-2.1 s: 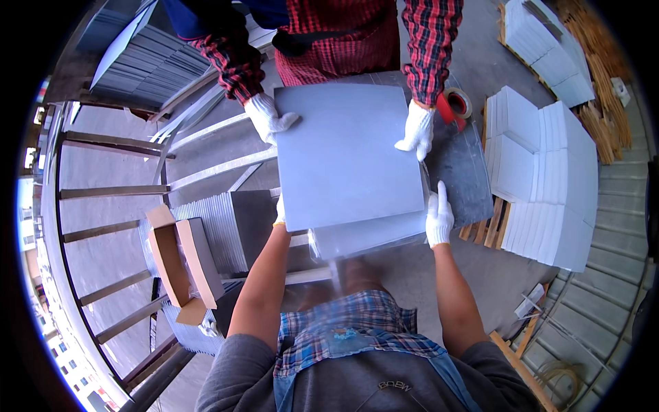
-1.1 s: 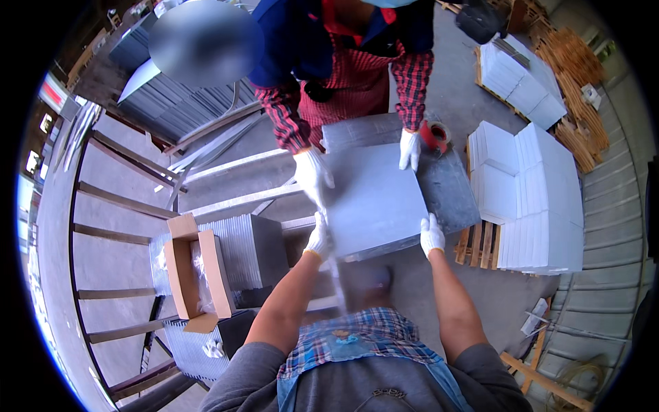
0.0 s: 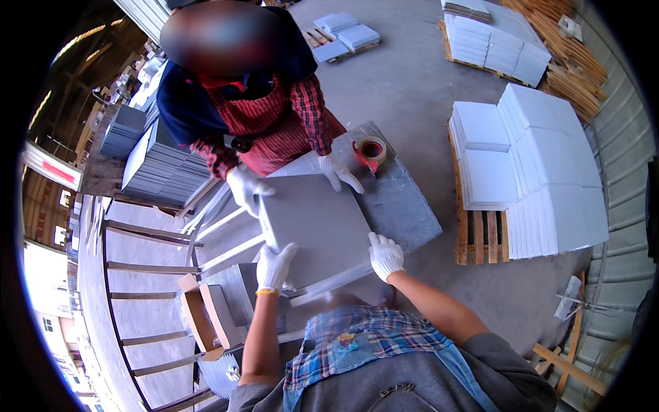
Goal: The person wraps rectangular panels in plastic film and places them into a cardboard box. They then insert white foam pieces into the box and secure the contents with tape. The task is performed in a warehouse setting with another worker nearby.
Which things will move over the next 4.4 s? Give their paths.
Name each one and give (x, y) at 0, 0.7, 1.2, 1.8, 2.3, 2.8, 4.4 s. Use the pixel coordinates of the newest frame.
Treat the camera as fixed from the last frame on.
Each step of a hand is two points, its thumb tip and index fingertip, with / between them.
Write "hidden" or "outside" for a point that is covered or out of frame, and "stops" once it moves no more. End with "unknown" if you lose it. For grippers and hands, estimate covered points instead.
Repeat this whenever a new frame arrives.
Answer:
plastic-wrapped stack of gray panels: (317, 232) (362, 197) (344, 210) (347, 186) (351, 185) (349, 186) (345, 180)
left hand: (293, 245)/(280, 250) (349, 224)/(350, 198) (351, 230)/(370, 208) (358, 225)/(377, 203) (359, 226)/(378, 205) (361, 225)/(378, 207) (361, 221)/(373, 207)
right hand: (368, 250)/(370, 238) (365, 244)/(396, 223) (414, 243)/(405, 234) (406, 210)/(402, 196) (394, 215)/(403, 204) (356, 245)/(400, 222) (386, 243)/(379, 218)

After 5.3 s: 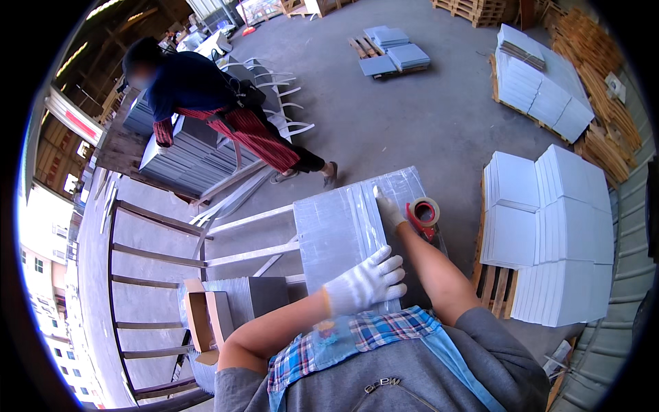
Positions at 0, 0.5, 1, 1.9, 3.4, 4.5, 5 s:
plastic-wrapped stack of gray panels: (369, 245) (369, 246) (380, 229) (379, 238) (381, 243) stops
left hand: (387, 295)/(402, 287) (386, 293)/(400, 287) (391, 297)/(400, 289) (384, 295)/(402, 280) (390, 292)/(415, 273) stops
right hand: (377, 191)/(372, 201) (378, 191)/(374, 204) (389, 199)/(378, 207) (409, 262)/(422, 251) (406, 284)/(436, 280) stops

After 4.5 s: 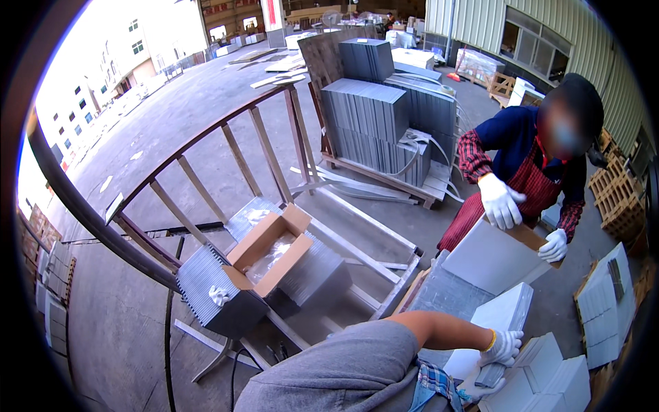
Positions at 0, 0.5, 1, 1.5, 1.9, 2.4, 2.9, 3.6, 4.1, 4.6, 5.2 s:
plastic-wrapped stack of gray panels: (494, 330) (494, 331) (496, 332) (496, 331) (498, 333) (501, 332) (503, 335) (501, 348) (486, 329) hidden hidden
white cardboard box: (499, 255) (499, 255) (499, 255) (499, 255) (499, 255) (499, 255) (499, 255) (499, 255) (499, 255) (529, 326) (510, 325)
left hand: (479, 364)/(502, 363) (480, 364)/(501, 363) (481, 364)/(502, 363) (478, 364)/(502, 363) (480, 363)/(501, 363) (478, 363)/(501, 363) (480, 362)/(501, 363) (486, 372)/(507, 370) (614, 300)/(636, 247) (571, 348)/(598, 334) (552, 352)/(569, 345)
right hand: (480, 365)/(503, 377) (479, 365)/(502, 376) (479, 363)/(502, 376) (477, 364)/(502, 378) (475, 363)/(500, 379) (473, 365)/(500, 381) (470, 364)/(493, 379) (472, 365)/(493, 376) (469, 366)/(488, 372) (479, 373)/(492, 381) (457, 373)/(468, 375)

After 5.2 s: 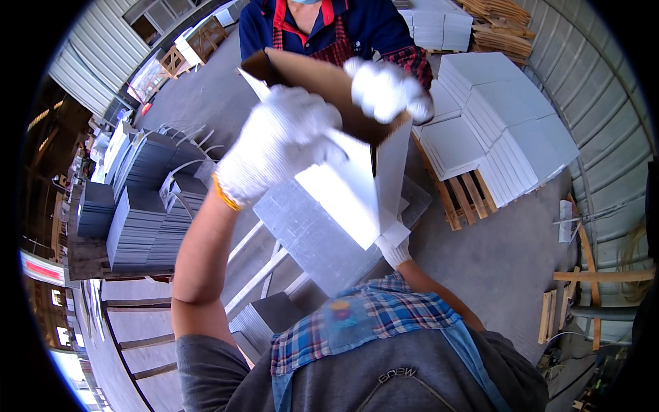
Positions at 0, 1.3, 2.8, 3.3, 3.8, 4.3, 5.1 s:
white cardboard box: (340, 160) (336, 189) (342, 190) (342, 190) (349, 189) (345, 192) (346, 199)
left hand: (331, 160)/(329, 132) (349, 216)/(349, 203) (369, 197)/(367, 192) (368, 192)/(354, 162) (335, 168)/(315, 160) (312, 145)/(300, 142) (301, 138)/(298, 135)
right hand: (373, 231)/(382, 217) (374, 216)/(376, 194) (359, 228)/(380, 199) (365, 222)/(383, 192) (363, 223)/(384, 196) (361, 229)/(395, 197) (362, 232)/(387, 209)

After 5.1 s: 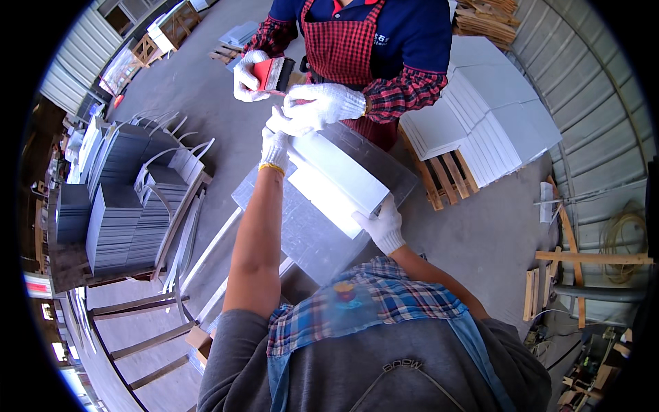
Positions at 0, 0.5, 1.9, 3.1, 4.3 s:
left hand: (286, 117)/(283, 114) (293, 119)/(289, 112) (292, 117)/(289, 112) (276, 120)/(281, 121) (352, 159)/(349, 155)
right hand: (354, 214)/(379, 189) (355, 214)/(379, 192) (361, 226)/(379, 206) (354, 208)/(386, 173) (350, 204)/(369, 167)

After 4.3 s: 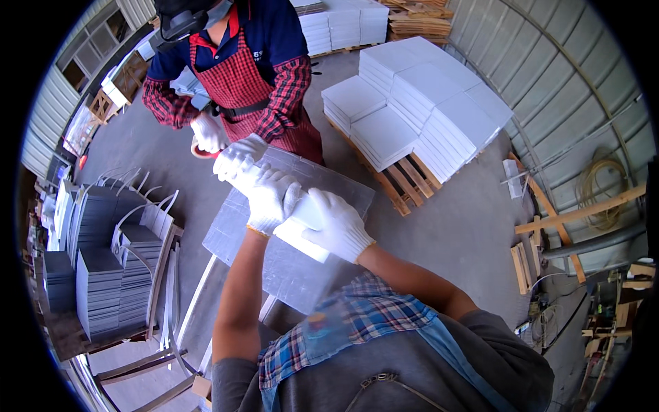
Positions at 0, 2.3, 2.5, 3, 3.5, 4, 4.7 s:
plastic-wrapped stack of gray panels: hidden (243, 209) (267, 184) (265, 180) (271, 175) hidden hidden
white cardboard box: (288, 206) (263, 204) (273, 185) (270, 182) (278, 178) (274, 181) (281, 175)
left hand: (298, 189)/(295, 185) (292, 229)/(270, 247) (313, 209)/(279, 231) (315, 224)/(287, 229) (304, 215)/(293, 217) (304, 236)/(299, 240) (329, 211)/(294, 190)
right hand: (306, 231)/(315, 192) (337, 200)/(334, 213) (328, 191)/(321, 211) (305, 192)/(298, 197) (312, 187)/(301, 187) (320, 211)/(294, 190) (307, 196)/(287, 170)

